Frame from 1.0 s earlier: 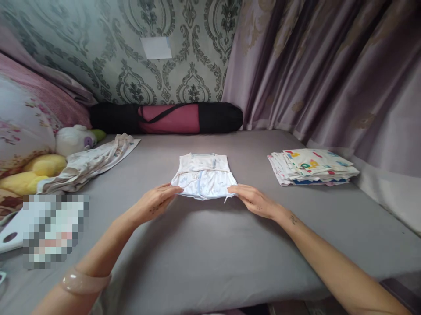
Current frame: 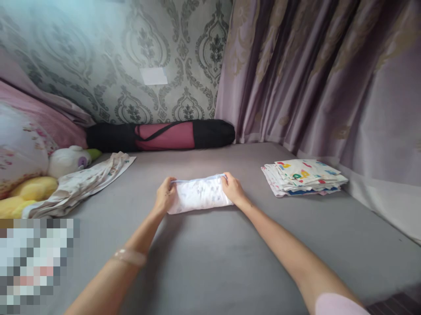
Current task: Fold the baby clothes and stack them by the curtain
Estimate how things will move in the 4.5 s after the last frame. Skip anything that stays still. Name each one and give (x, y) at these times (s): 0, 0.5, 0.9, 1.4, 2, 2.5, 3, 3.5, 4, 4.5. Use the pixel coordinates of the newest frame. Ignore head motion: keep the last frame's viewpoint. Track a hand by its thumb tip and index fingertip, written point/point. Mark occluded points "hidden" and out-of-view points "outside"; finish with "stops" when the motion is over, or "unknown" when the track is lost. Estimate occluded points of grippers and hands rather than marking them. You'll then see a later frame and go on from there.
left hand: (174, 186)/(176, 183) (174, 184)/(175, 186) (174, 184)/(174, 186) (173, 185)/(172, 184) (199, 196)/(198, 187) stops
right hand: (223, 179)/(221, 178) (226, 179)/(225, 180) (226, 180)/(224, 182) (233, 181)/(227, 178) (203, 196)/(199, 186) (203, 193)/(202, 184) unknown

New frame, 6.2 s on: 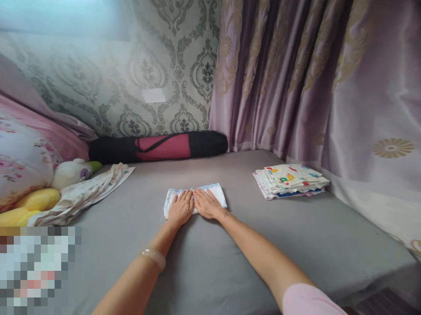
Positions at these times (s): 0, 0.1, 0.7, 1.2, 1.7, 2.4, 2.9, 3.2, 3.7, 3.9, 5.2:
white baby top with blue trim: (195, 199) (195, 199) (195, 199) (195, 199) (195, 199) (196, 202) (195, 202) (195, 190) (196, 208) stops
left hand: (192, 199)/(193, 192) (192, 199)/(193, 192) (186, 201)/(184, 193) (179, 202)/(177, 194) (192, 199)/(192, 192) (179, 193)/(180, 192) (181, 189)/(180, 188) (180, 179)/(179, 180) (166, 228)/(181, 224) (172, 217)/(182, 212) (179, 206)/(180, 198)
right hand: (195, 201)/(191, 192) (195, 200)/(191, 192) (206, 197)/(204, 189) (210, 196)/(209, 188) (195, 199)/(194, 191) (208, 188)/(207, 189) (209, 189)/(207, 186) (214, 181)/(210, 178) (227, 217)/(215, 217) (222, 210)/(211, 209) (208, 202)/(208, 193)

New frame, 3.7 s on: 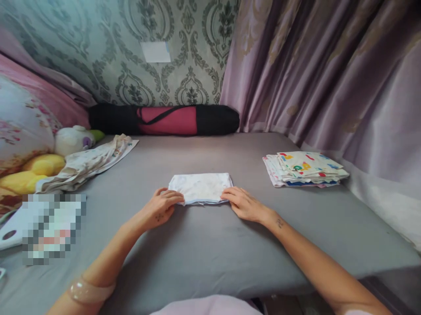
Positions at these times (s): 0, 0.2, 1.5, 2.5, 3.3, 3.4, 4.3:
white baby top with blue trim: (201, 189) (201, 189) (198, 189) (198, 189) (198, 190) (199, 189) (264, 171)
left hand: (171, 206)/(185, 203) (176, 196)/(186, 191) (184, 185)/(185, 177) (184, 186)/(184, 180) (179, 185)/(169, 186) (179, 186)/(170, 191) (255, 161)/(248, 156)
right hand: (233, 201)/(220, 200) (228, 194)/(217, 192) (213, 184)/(214, 174) (208, 181)/(211, 170) (224, 186)/(230, 182) (223, 186)/(229, 183) (294, 174)/(292, 165)

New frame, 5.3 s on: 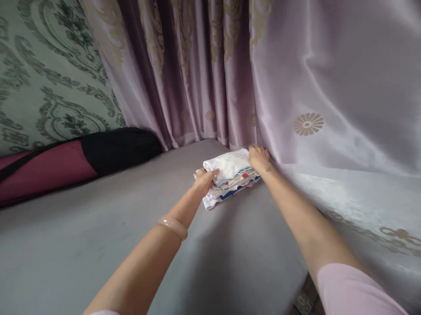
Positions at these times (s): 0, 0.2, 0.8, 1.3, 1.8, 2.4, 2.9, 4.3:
white baby top with blue trim: (228, 164) (225, 166) (220, 168) stops
left hand: (222, 170)/(218, 168) (223, 172)/(218, 169) (163, 210)/(159, 204) (39, 284)/(44, 267) (31, 285)/(37, 266) outside unknown
right hand: (247, 154)/(246, 151) (232, 150)/(234, 147) unknown

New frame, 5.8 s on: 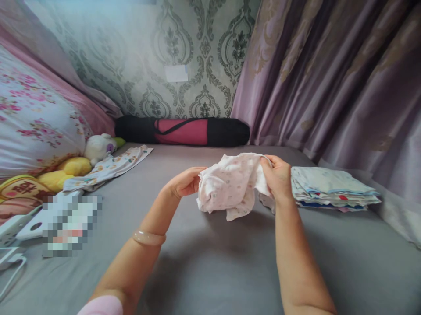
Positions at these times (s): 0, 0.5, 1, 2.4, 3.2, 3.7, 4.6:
pale pink long-sleeved baby shirt: (232, 184) (220, 193) (222, 185) (215, 214) (194, 237) (188, 229) (204, 194)
left hand: (210, 174)/(213, 174) (210, 176)/(213, 176) (205, 178)/(203, 175) (180, 155)/(183, 141) (184, 199)/(181, 200) (142, 162)/(151, 151) (183, 149)/(177, 157)
right hand: (262, 158)/(258, 157) (210, 184)/(215, 183) (228, 167)/(230, 169) (294, 166)/(285, 151) (218, 203)/(219, 190) (251, 166)/(245, 165) (245, 148)/(241, 146)

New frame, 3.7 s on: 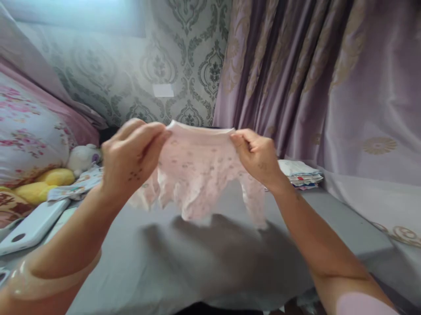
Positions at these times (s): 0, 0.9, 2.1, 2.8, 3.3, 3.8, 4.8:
pale pink long-sleeved baby shirt: (199, 171) (200, 171) (197, 159) (191, 200) (192, 211) (192, 214) (193, 199)
left hand: (166, 138)/(168, 134) (183, 140)/(177, 148) (176, 126)/(175, 132) (165, 140)/(160, 149) (174, 170)/(173, 174) (184, 168)/(182, 170) (206, 172)/(211, 172)
right hand: (230, 140)/(227, 146) (226, 137)/(224, 138) (220, 127)/(219, 128) (214, 140)/(213, 144) (207, 169)/(208, 169) (199, 166)/(200, 168) (241, 192)/(245, 192)

